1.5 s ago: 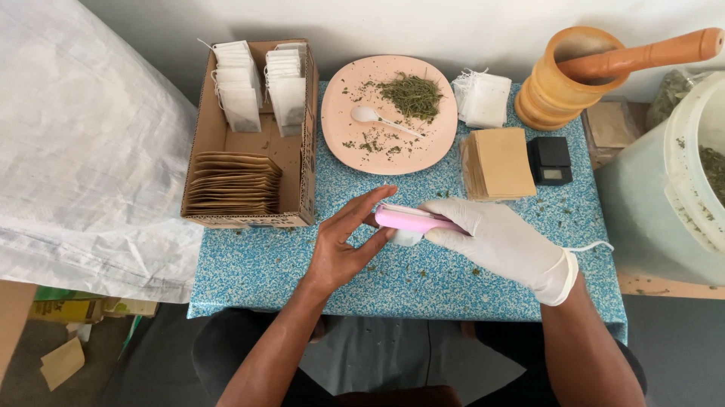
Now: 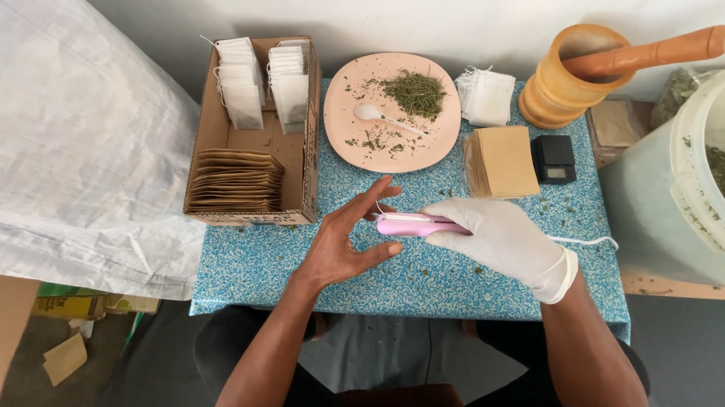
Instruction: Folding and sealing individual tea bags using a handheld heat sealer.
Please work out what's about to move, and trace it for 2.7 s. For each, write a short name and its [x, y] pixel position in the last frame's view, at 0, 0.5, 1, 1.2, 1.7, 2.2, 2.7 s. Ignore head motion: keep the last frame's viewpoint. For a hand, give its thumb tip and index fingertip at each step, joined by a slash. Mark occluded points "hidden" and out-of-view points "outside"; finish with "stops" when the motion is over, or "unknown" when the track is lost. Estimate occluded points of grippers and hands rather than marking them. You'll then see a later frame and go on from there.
white tea bag with string: [400, 217] [400, 219] [398, 226] [398, 251] [397, 230] [397, 237] [400, 206]
left hand: [400, 248]/[387, 177] [379, 235]/[397, 198] [369, 219]/[381, 207] [367, 218]/[366, 218] [363, 211]/[376, 219] [353, 206]/[364, 215] [374, 230]/[385, 204]
right hand: [428, 237]/[418, 214] [430, 238]/[419, 218] [431, 242]/[417, 223] [426, 247]/[414, 228] [425, 248]/[410, 228] [427, 234]/[414, 214] [429, 230]/[416, 215]

